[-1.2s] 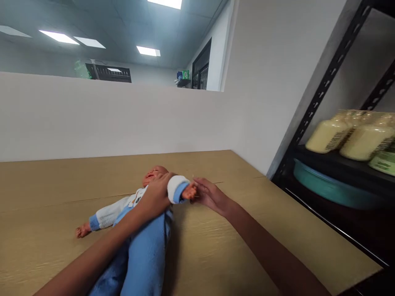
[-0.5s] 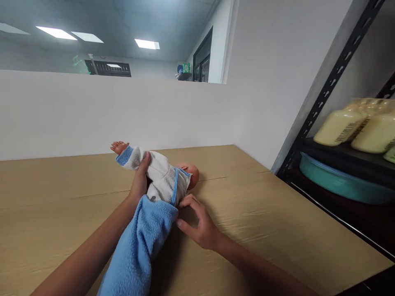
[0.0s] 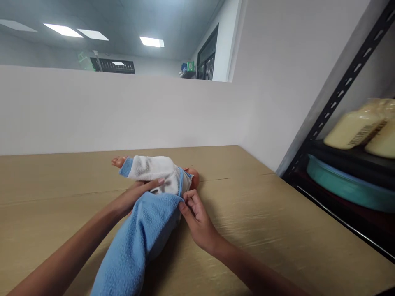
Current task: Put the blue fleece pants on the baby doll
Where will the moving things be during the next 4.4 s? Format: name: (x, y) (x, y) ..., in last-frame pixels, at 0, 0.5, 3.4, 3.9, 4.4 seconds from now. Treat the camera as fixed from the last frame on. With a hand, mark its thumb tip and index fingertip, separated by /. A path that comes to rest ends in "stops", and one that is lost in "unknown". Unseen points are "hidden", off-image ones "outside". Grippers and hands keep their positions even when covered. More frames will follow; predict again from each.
blue fleece pants: (137, 238) (140, 238) (131, 233) stops
left hand: (165, 176)/(166, 173) (151, 191)/(151, 192) unknown
right hand: (181, 203)/(184, 206) (170, 189)/(175, 190) (174, 212)/(177, 210) (177, 219)/(184, 220) (192, 200)/(195, 198)

